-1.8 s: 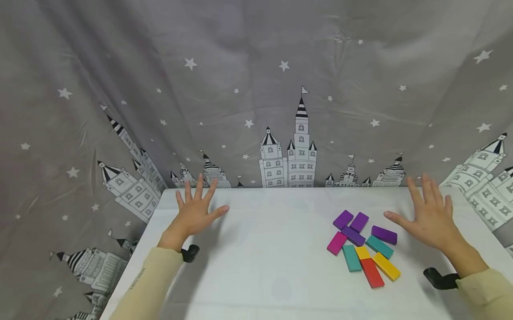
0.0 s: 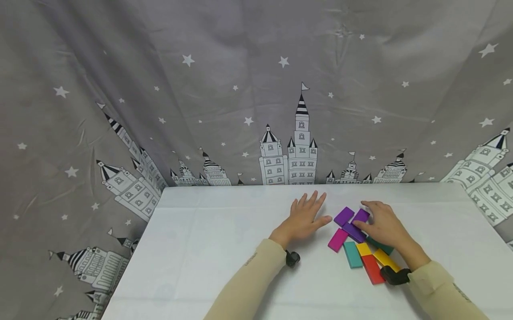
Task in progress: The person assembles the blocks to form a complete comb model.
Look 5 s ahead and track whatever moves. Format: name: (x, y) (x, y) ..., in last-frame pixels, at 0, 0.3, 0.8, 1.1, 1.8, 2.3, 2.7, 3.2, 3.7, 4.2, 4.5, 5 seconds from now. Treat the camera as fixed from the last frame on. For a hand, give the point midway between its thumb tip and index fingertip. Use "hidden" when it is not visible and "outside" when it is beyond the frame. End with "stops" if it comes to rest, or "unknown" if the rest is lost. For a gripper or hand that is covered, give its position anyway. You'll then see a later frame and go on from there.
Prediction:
short purple block: (344, 216) (344, 216) (345, 216) (342, 217) (338, 218) (335, 218) (318, 213) (299, 211) (283, 213) stops
left hand: (318, 204) (324, 207) (332, 220) (330, 221) (331, 219) (327, 217) (310, 213) (291, 210) (275, 212) (273, 211) stops

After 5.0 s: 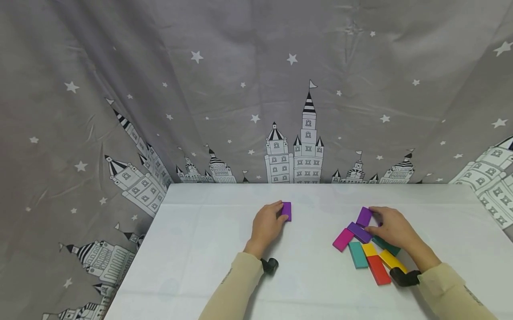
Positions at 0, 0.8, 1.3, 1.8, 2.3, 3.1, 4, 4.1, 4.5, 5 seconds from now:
short purple block: (364, 217) (355, 205) (337, 198) (317, 195) (306, 193) (293, 192) (289, 194) stops
right hand: (357, 220) (347, 206) (330, 198) (310, 195) (299, 193) (286, 191) (282, 190) stops

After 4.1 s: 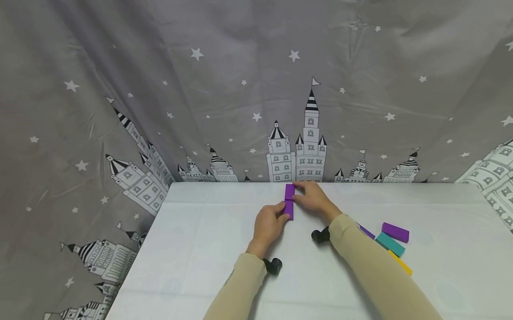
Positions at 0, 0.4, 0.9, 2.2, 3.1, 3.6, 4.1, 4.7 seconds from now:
dark violet block: (367, 232) (367, 232) (367, 232) (367, 232) (367, 232) (364, 233) (360, 226) (359, 225)
right hand: (284, 189) (283, 189) (283, 190) (312, 189) (349, 224) (350, 230) (347, 224) (348, 224)

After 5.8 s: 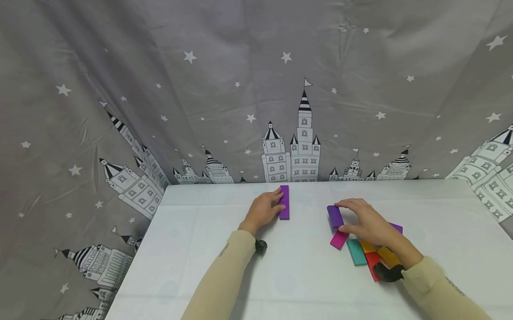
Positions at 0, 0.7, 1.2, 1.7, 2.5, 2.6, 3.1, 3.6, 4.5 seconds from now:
dark violet block: (336, 217) (310, 220) (296, 226) (288, 229) stops
right hand: (327, 216) (302, 219) (287, 223) (280, 229) stops

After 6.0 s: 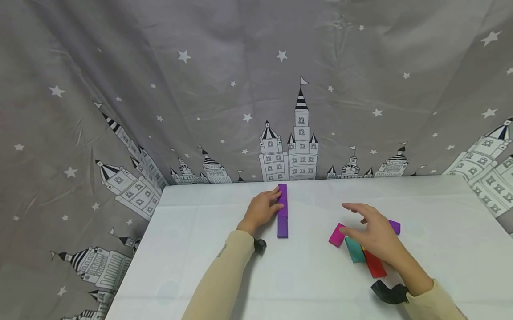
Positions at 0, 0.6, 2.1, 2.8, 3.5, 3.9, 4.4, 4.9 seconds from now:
small yellow square block: (366, 244) (366, 244) (362, 242) (360, 236) (340, 228) (319, 227) (296, 231) (284, 242)
right hand: (332, 216) (354, 237) (351, 243) (348, 238) (328, 227) (307, 227) (284, 231) (272, 241)

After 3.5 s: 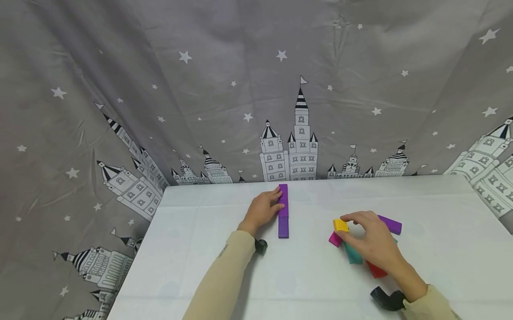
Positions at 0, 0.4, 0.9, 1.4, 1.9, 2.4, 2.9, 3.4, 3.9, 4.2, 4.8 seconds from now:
small yellow square block: (341, 226) (320, 225) (298, 230) (285, 241) (285, 246) (284, 247) (283, 248) (282, 246) stops
right hand: (329, 226) (309, 225) (286, 230) (274, 240) (274, 246) (278, 247) (275, 250) (274, 248) (278, 243) (297, 235) (348, 224)

